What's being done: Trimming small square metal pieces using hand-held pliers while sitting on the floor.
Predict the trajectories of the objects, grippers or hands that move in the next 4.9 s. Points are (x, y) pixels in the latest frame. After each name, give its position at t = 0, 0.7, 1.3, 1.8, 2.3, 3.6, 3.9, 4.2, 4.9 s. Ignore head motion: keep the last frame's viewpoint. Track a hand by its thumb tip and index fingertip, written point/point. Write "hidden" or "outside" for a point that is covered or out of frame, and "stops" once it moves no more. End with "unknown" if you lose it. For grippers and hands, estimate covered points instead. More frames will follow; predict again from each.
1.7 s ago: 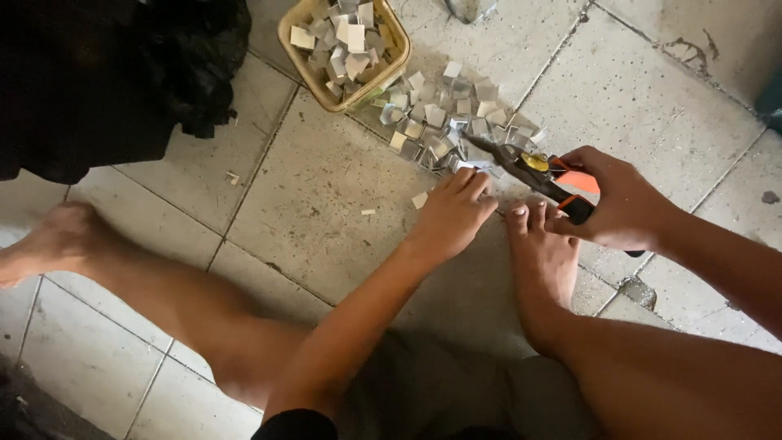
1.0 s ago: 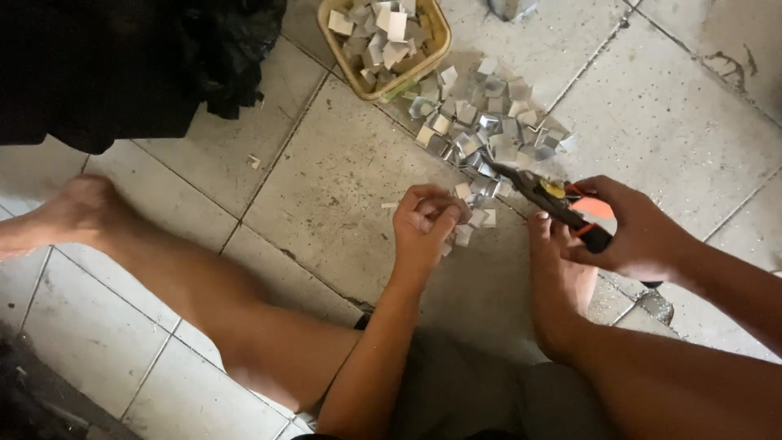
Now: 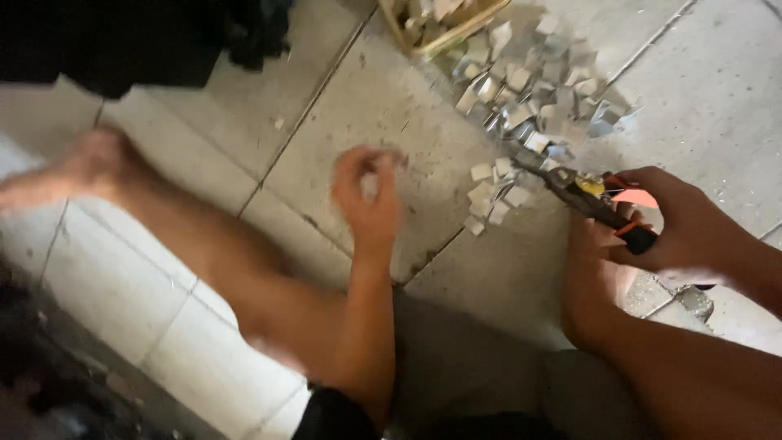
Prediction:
orange and black tin snips: (591, 199) (592, 204) (581, 193) (566, 198) (578, 185) (620, 135) (588, 157) (584, 152) (592, 176)
small square metal piece: (389, 161) (399, 128) (461, 160) (456, 191) (442, 196) hidden hidden hidden hidden
small square metal piece: hidden (433, 135) (433, 135) (433, 135) (433, 135) (433, 135) (432, 133) (424, 135) (467, 180)
left hand: (386, 162)/(377, 152) (402, 142)/(402, 120) (463, 189)/(458, 163) (462, 201)/(441, 175) (447, 202)/(430, 184) (421, 95)/(414, 78) (436, 148)/(438, 124) (424, 135)/(430, 115) (477, 186)/(452, 177)
right hand: (613, 257)/(617, 182) (609, 267)/(611, 187) (601, 249)/(602, 174) (596, 244)/(609, 164) (645, 202)/(647, 157) (655, 198)/(681, 130) (625, 206)/(650, 147) (618, 203)/(641, 142) (614, 222)/(631, 138)

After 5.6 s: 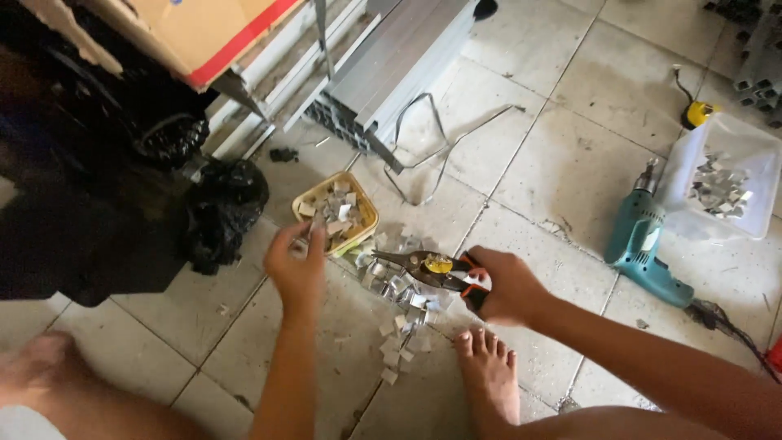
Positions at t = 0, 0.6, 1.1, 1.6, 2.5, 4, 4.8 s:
orange and black tin snips: (437, 269) (439, 282) (438, 282) (440, 282) (453, 296) (460, 284) (458, 294)
left hand: (319, 230)/(311, 225) (387, 321)/(380, 309) (383, 310)/(374, 293) (385, 319)/(367, 301) (373, 323)/(360, 312) (370, 346)/(369, 325) (379, 327)/(360, 301)
right hand: (466, 297)/(466, 267) (479, 314)/(469, 287) (478, 320)/(460, 278) (469, 326)/(452, 260) (493, 302)/(466, 275) (503, 307)/(489, 270) (497, 321)/(475, 274)

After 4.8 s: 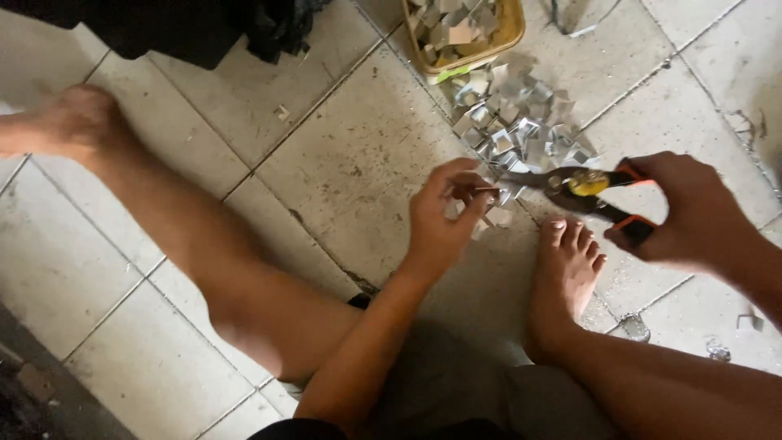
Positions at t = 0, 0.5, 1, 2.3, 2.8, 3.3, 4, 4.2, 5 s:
orange and black tin snips: (586, 191) (578, 201) (575, 209) (550, 234) (543, 219) (540, 224) (535, 216) (558, 210) (659, 174)
small square metal piece: (486, 191) (481, 196) (488, 212) hidden hidden hidden hidden hidden hidden
small square metal piece: hidden hidden hidden hidden (471, 207) (466, 207) (461, 200) (475, 188) (555, 160)
left hand: (485, 201)/(477, 163) (484, 204)/(469, 179) (483, 219)/(464, 198) (465, 231)/(460, 222) (461, 227)/(467, 199) (453, 212)/(454, 204) (457, 211)/(444, 205) (471, 196)/(467, 185) (539, 180)/(533, 156)
right hand: (623, 240)/(627, 174) (620, 243)/(615, 173) (631, 215)/(631, 189) (584, 277)/(585, 226) (585, 260)/(590, 199) (579, 259)/(581, 206) (570, 260)/(579, 201) (582, 262)/(590, 195) (663, 226)/(746, 114)

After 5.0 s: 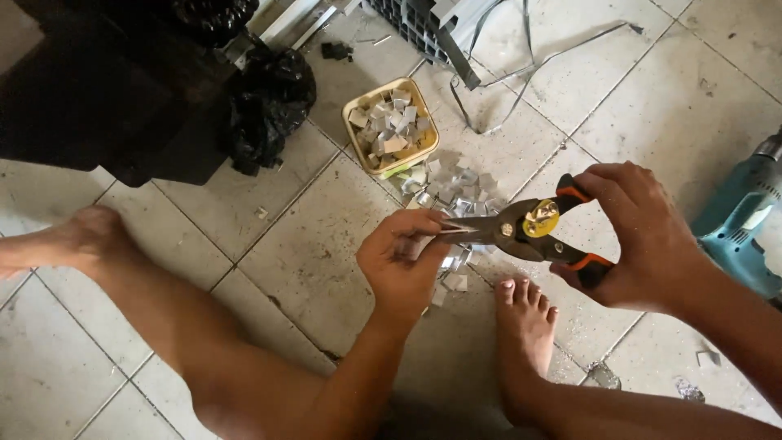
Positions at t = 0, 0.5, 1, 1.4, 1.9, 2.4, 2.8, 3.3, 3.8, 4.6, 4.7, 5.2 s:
orange and black tin snips: (540, 229) (545, 238) (554, 232) (543, 202) (522, 215) (509, 227) (501, 314) stops
small square metal piece: (452, 230) (454, 256) (462, 262) (396, 191) (376, 126) hidden hidden hidden hidden hidden hidden hidden
left hand: (448, 246)/(432, 230) (454, 262)/(432, 254) (460, 266)/(438, 260) (415, 178)/(396, 201) (363, 118)/(354, 118) (338, 130)/(352, 133) (345, 252)/(340, 241) (430, 230)/(428, 212) (429, 232)/(431, 217) (421, 251)/(416, 243) (422, 251)/(408, 239) (411, 242)/(409, 234)
right hand: (561, 268)/(574, 180) (599, 255)/(580, 189) (598, 246)/(592, 159) (583, 220)/(598, 163) (571, 249)/(572, 188) (546, 265)/(552, 202) (530, 349)/(523, 320) (533, 359)/(525, 305) (527, 355)/(533, 301) (530, 355)/(529, 301) (530, 362)/(530, 293) (532, 362)/(521, 292)

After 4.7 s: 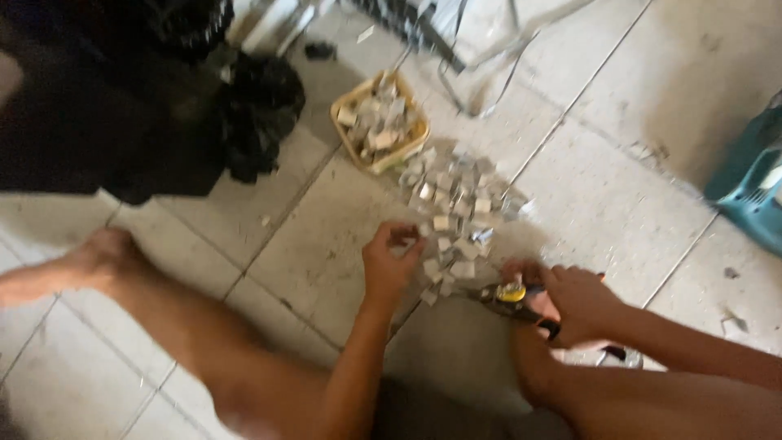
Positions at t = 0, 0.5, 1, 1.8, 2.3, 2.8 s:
orange and black tin snips: (512, 298) (513, 297) (502, 247) (489, 246) (500, 226) (519, 236)
small square metal piece: (422, 230) (408, 232) (423, 248) (404, 267) (395, 252) hidden
left hand: (426, 242)/(410, 231) (413, 234)/(410, 227) (423, 256)/(415, 246) (411, 272)/(399, 265) (422, 250)/(415, 242) (414, 145)/(393, 118)
right hand: (544, 345)/(542, 275) (545, 346)/(531, 275) (548, 284)/(526, 223) (562, 252)/(535, 227) (563, 231)/(541, 197) (557, 266)/(550, 223)

